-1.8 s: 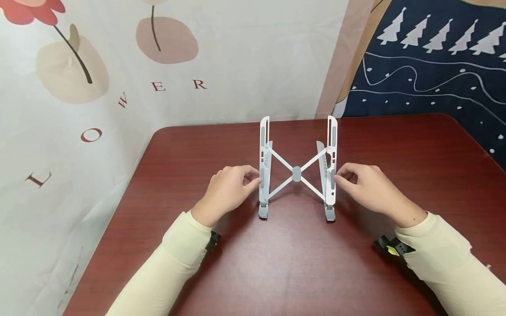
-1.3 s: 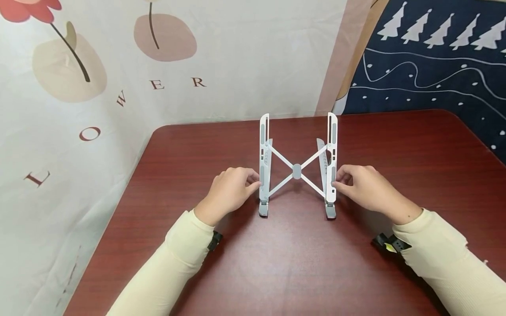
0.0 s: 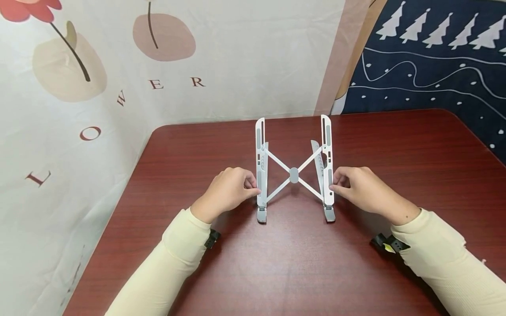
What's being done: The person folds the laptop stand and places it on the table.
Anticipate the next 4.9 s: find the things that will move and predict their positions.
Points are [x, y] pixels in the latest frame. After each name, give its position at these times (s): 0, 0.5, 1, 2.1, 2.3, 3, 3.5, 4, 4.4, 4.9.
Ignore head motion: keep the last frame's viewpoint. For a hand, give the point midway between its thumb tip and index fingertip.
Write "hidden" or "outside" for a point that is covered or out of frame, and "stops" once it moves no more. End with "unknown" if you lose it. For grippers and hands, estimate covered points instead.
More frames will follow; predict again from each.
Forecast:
left hand: [250, 192] [252, 194] [252, 194] [257, 197] [257, 198] [259, 200] [261, 202] [263, 203] [265, 205] [267, 206]
right hand: [328, 187] [327, 187] [326, 188] [323, 190] [322, 191] [319, 193] [318, 195] [317, 197] [315, 199] [313, 200]

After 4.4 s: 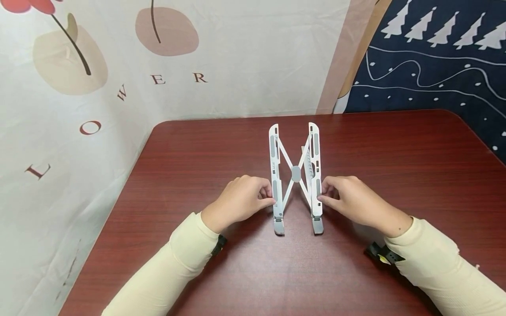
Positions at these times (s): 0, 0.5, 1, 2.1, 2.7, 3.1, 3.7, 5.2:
left hand: [265, 203] [267, 204] [269, 206] [272, 209] [274, 209] [276, 211] stops
right hand: [316, 198] [314, 199] [312, 200] [307, 204] unknown

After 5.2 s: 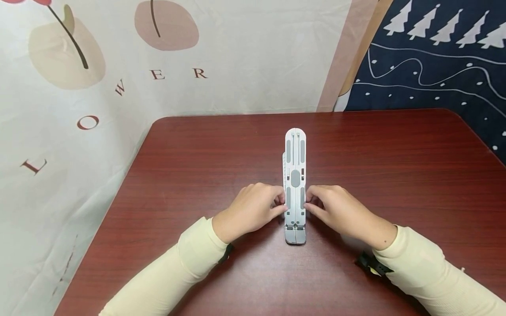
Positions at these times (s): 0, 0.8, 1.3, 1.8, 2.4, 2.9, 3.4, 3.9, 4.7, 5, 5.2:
white folding laptop stand: [296, 178] [292, 173] [293, 174] [293, 175] [293, 174] [294, 174] [298, 174] [299, 175] [300, 172] stops
left hand: [278, 209] [275, 203] [277, 213] [281, 228] [281, 238] [280, 237] [278, 236] [280, 239] [273, 233] [268, 230] [265, 227]
right hand: [299, 206] [296, 201] [305, 170] [295, 124] [283, 126] [286, 127] [293, 127] [296, 127] [303, 125] [306, 124] [308, 123]

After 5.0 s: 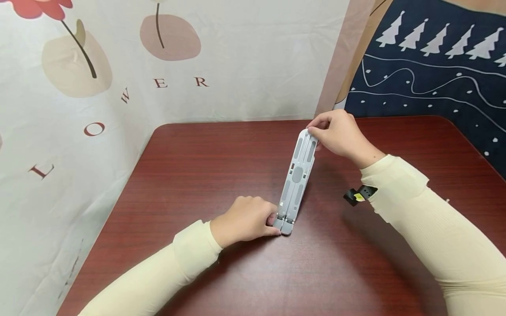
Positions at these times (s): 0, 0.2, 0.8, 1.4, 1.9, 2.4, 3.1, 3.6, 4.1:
left hand: [266, 232] [263, 229] [259, 223] stops
right hand: [303, 130] [305, 129] [309, 129] [308, 129] [309, 128] [319, 131] [317, 149] [314, 154] [314, 157]

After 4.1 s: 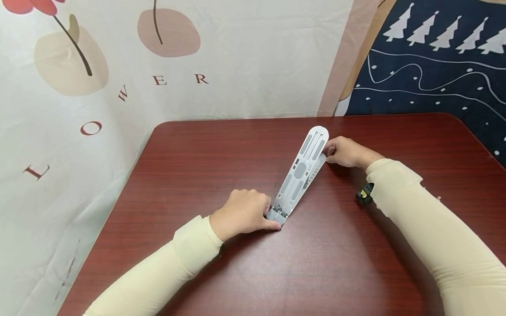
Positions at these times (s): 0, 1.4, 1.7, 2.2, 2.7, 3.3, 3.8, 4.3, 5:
white folding laptop stand: [300, 170] [299, 175] [300, 177] [297, 177] [296, 177] [296, 178] [297, 178] [296, 177] [291, 178]
left hand: [263, 224] [252, 220] [250, 217] [246, 212] [244, 205] [242, 195] [243, 186] [244, 178] [245, 172]
right hand: [317, 156] [326, 168] [329, 172] [327, 176] [330, 183] [331, 192] [330, 200] [329, 205] [324, 212]

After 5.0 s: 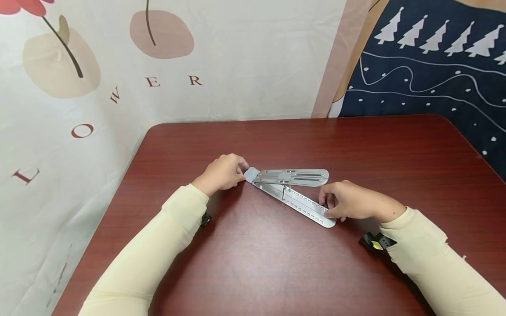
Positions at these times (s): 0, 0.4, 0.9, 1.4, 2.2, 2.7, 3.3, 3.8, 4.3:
left hand: [239, 173] [242, 171] [245, 167] [252, 166] [259, 162] [264, 162] [269, 162] [262, 163] [263, 179]
right hand: [317, 212] [316, 217] [313, 222] [306, 224] [302, 232] [297, 237] [295, 241] [297, 233] [299, 207]

